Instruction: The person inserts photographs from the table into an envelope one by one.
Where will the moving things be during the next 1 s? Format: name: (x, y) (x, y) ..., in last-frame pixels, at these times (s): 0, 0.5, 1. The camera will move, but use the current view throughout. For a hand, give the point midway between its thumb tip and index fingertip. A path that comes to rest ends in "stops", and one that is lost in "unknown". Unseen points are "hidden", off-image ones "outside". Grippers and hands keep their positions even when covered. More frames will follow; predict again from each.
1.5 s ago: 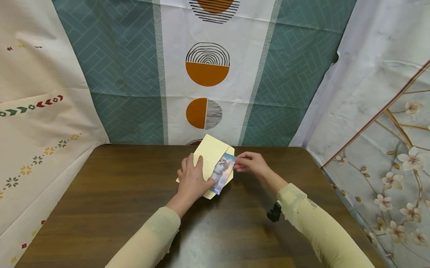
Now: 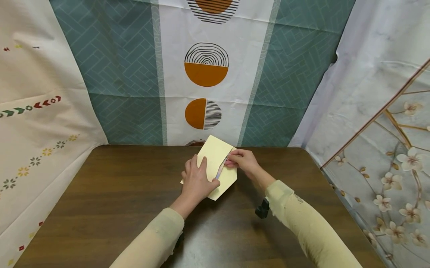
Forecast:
pale yellow envelope: (212, 164) (209, 165) (204, 170)
left hand: (209, 169) (206, 169) (201, 173)
right hand: (226, 157) (228, 159) (243, 164)

